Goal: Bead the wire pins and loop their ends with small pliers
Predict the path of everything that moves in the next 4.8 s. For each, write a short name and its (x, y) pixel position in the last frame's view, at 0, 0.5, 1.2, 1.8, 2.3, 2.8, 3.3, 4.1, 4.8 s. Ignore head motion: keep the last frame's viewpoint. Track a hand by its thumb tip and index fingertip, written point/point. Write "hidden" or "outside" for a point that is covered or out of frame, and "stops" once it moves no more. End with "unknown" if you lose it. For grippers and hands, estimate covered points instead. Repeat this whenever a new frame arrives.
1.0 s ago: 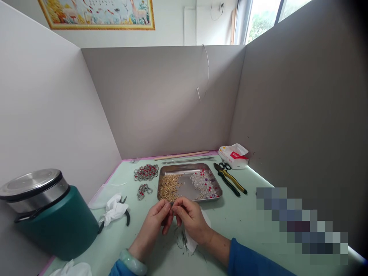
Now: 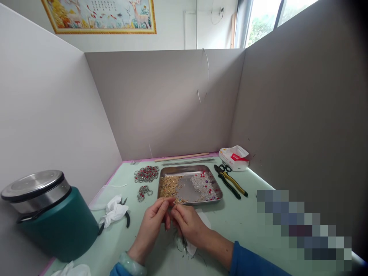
thin metal wire pin: (163, 184) (168, 185) (168, 196) (165, 200) (163, 201) (164, 201) (169, 181) (163, 191) (167, 205)
left hand: (169, 201)/(175, 199) (172, 205)/(179, 207) (170, 204)/(175, 201) (164, 200)/(169, 197) (161, 198)/(165, 194) (162, 197)/(169, 197) (173, 210)/(173, 210) (169, 204)/(170, 208) (168, 204)/(168, 207)
right hand: (173, 210)/(173, 223) (170, 220)/(171, 236) (167, 231)/(169, 242) (163, 227)/(165, 239) (165, 223)/(163, 234) (165, 223)/(164, 234) (172, 211)/(172, 226) (172, 216)/(168, 230) (171, 216)/(171, 227)

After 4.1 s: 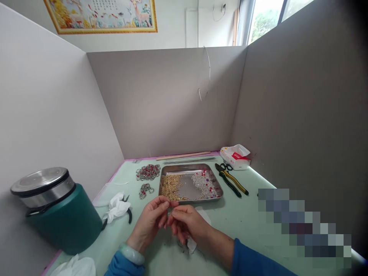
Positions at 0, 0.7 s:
thin metal wire pin: (164, 189) (168, 202)

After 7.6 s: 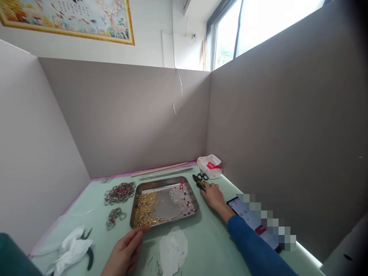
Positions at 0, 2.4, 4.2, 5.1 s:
thin metal wire pin: (145, 228) (141, 227) (86, 228) (144, 218)
small black-handled pliers: (82, 251) (82, 251) (101, 243) (167, 214)
white tissue: (173, 250) (173, 250) (179, 260) (159, 272)
left hand: (146, 230)/(147, 233) (138, 226)/(141, 229) (94, 239)/(95, 234) (145, 213)/(148, 221)
right hand: (203, 191)/(204, 184) (194, 175)/(194, 177) (185, 244)/(182, 247) (168, 208)/(158, 216)

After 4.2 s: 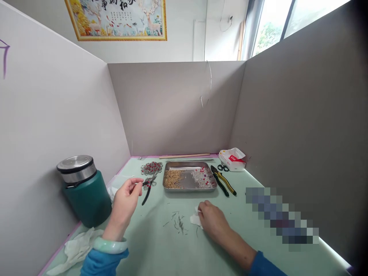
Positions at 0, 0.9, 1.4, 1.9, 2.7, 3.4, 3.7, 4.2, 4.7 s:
thin metal wire pin: (140, 176) (172, 183) (177, 186) (178, 186) (177, 186) (177, 186) (177, 187) (177, 185) (177, 178)
small black-handled pliers: (148, 186) (190, 185) (187, 193) (185, 195) (184, 192) (184, 193) (185, 193) (184, 195) (184, 197)
white tissue: (196, 219) (184, 209) stops
left hand: (144, 182)/(144, 182) (173, 179)/(175, 186) (178, 184)/(181, 190) (177, 184)/(181, 189) (180, 188)/(181, 193) stops
right hand: (202, 210)/(199, 212) (191, 179)/(183, 183) (187, 182)/(182, 197) (184, 185)/(181, 201) (183, 192)/(188, 193) (186, 191)/(189, 194) (186, 191)/(189, 194) (182, 193)/(186, 196) (188, 182)/(179, 207)

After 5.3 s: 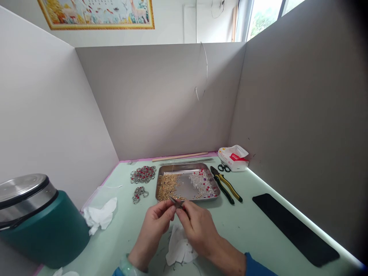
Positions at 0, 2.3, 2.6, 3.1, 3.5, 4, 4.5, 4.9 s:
thin metal wire pin: (173, 198) hidden (173, 191) (170, 197) (172, 197) (174, 185) (170, 197) (169, 199)
small black-handled pliers: (180, 205) (183, 214) (182, 214) (179, 209) (181, 204) (182, 201) (179, 203) (178, 206)
right hand: (179, 209)/(181, 217) (182, 202)/(175, 228) (181, 203)/(178, 230) (179, 211)/(184, 216) (182, 208)/(187, 206) (183, 205)/(183, 210) (181, 207)/(182, 216) (179, 211)/(181, 220)

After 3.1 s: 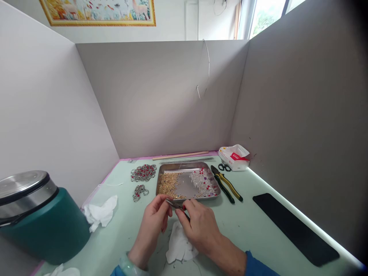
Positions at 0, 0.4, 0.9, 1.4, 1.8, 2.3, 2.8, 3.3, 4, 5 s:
thin metal wire pin: (170, 195) (172, 195) (174, 184) (171, 195) (169, 198) (166, 207) (165, 207) (168, 209) (170, 209) (178, 200)
small black-handled pliers: (179, 208) (182, 203) (183, 200) (180, 202) (178, 205) (178, 209) (175, 213) (176, 214) (177, 214) (181, 214)
left hand: (170, 198)/(172, 201) (174, 201)/(174, 210) (170, 198)/(174, 199) (173, 200)/(175, 211) (173, 202)/(173, 211) (166, 212)/(170, 218) (166, 212)/(170, 219) (169, 213)/(172, 222) (170, 215)/(173, 224) (175, 208)/(174, 213)
right hand: (179, 209)/(184, 215) (183, 206)/(188, 205) (184, 203)/(183, 209) (181, 206)/(183, 214) (179, 210)/(182, 219) (181, 217)/(179, 213) (178, 220)/(178, 219) (178, 219)/(177, 218) (177, 218)/(180, 224) (179, 209)/(181, 225)

